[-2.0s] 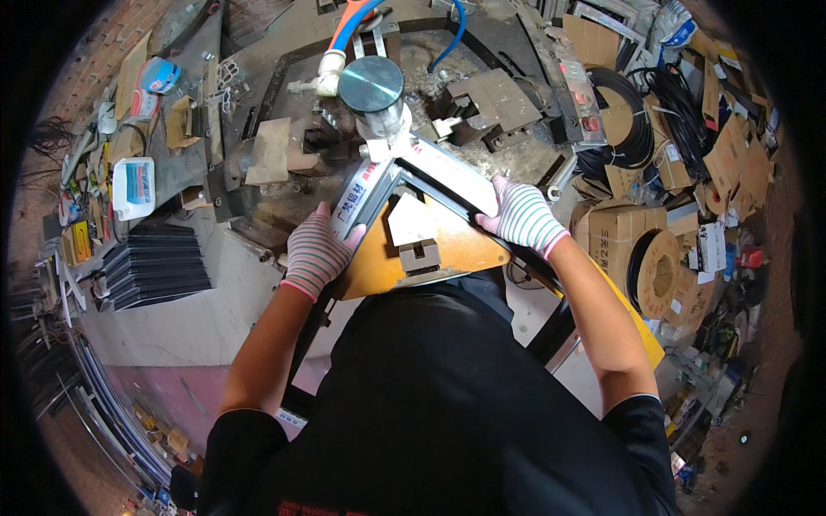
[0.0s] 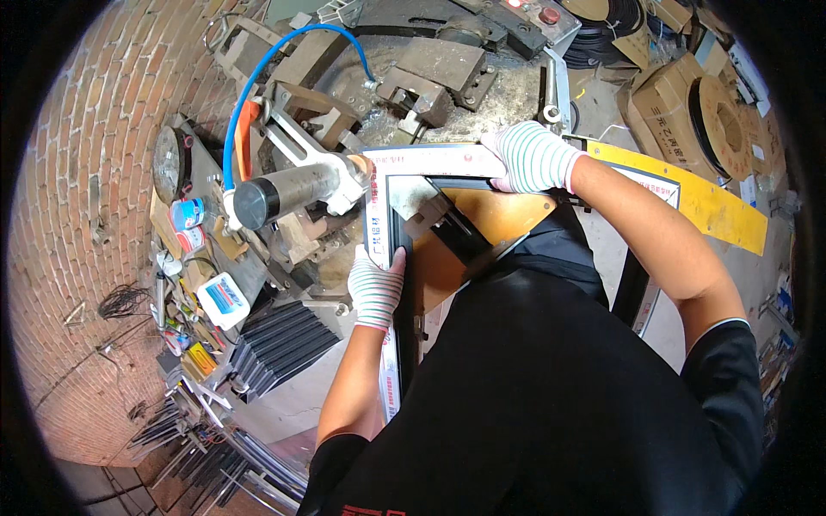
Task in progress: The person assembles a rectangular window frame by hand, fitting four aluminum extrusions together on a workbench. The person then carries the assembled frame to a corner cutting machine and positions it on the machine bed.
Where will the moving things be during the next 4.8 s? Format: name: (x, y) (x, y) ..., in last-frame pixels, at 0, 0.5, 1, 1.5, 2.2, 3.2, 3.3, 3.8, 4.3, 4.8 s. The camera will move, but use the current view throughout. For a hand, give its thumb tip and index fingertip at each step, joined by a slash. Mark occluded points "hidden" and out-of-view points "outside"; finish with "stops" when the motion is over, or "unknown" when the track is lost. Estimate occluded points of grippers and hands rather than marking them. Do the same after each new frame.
rectangular aluminum window frame: (413, 165) (413, 162) (419, 165) (418, 164) (416, 162) (394, 182) (392, 186) (397, 246) (430, 249) (436, 188)
left hand: (402, 249)/(378, 250) (402, 249)/(377, 251) (402, 249)/(376, 253) (402, 250)/(377, 252) (403, 247)/(375, 250) (223, 268)/(215, 270) (264, 309)/(251, 308) (456, 417)/(461, 418) (416, 435)/(434, 433) (378, 380)/(368, 370)
right hand: (498, 179)/(498, 151) (498, 181)/(496, 150) (498, 181)/(499, 154) (498, 182)/(498, 154) (496, 181)/(501, 151) (492, 179)/(503, 144) (492, 180)/(504, 145) (489, 171)/(496, 130) (570, 171)/(575, 165) (717, 279)/(702, 272)

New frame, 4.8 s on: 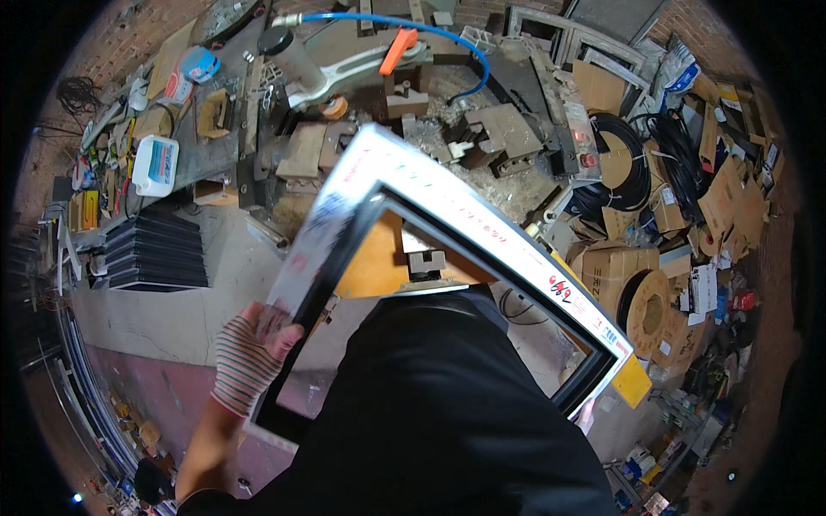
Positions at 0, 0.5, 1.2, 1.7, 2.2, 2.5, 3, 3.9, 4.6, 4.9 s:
rectangular aluminum window frame: (432, 206) (448, 208) (454, 201) (486, 233) (480, 234) (418, 185) (426, 179) stops
pneumatic clamp cylinder on swing arm: (299, 70) (299, 70) (299, 70) (299, 70) (299, 70) (299, 70) (299, 70) (299, 70) (299, 70) (347, 110)
left hand: (293, 326)/(280, 314) (331, 297)/(305, 288) (340, 288)/(311, 278) (306, 337)/(261, 291) (303, 342)/(258, 292) (308, 340)/(261, 295) (321, 317)/(281, 270) (384, 224)/(359, 217) (300, 95)/(268, 78) (352, 133)/(336, 103)
right hand: (593, 401)/(580, 393) (576, 395)/(563, 395) (585, 378)/(572, 385) (579, 365)/(573, 370) (573, 372)/(566, 383) (586, 370)/(579, 380) (590, 354)/(599, 363) (475, 234)/(501, 212) (472, 228)/(497, 210) (471, 226)/(494, 207)

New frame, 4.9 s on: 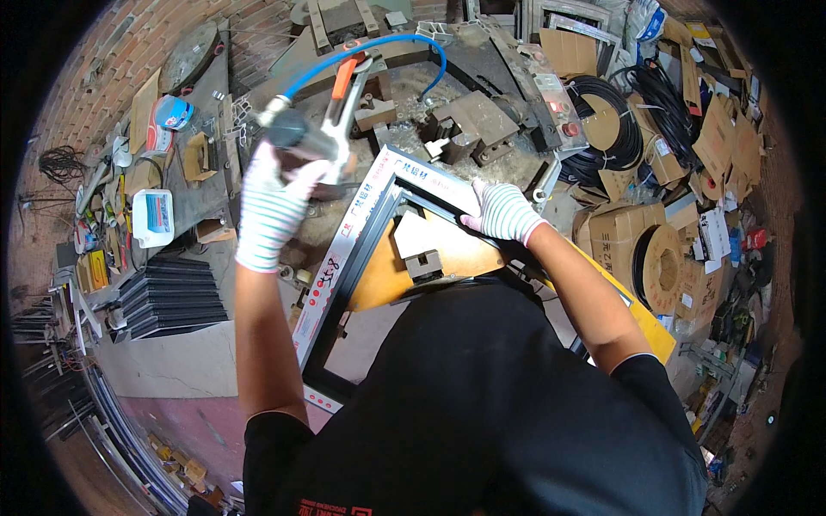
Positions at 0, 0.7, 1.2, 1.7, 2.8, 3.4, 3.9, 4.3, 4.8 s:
pneumatic clamp cylinder on swing arm: (310, 142) (373, 120) stops
left hand: (323, 158)/(303, 133) (359, 226)/(332, 201) (369, 250)/(342, 246) (367, 249)/(338, 242) (365, 245)/(337, 244) (368, 241)/(350, 241) stops

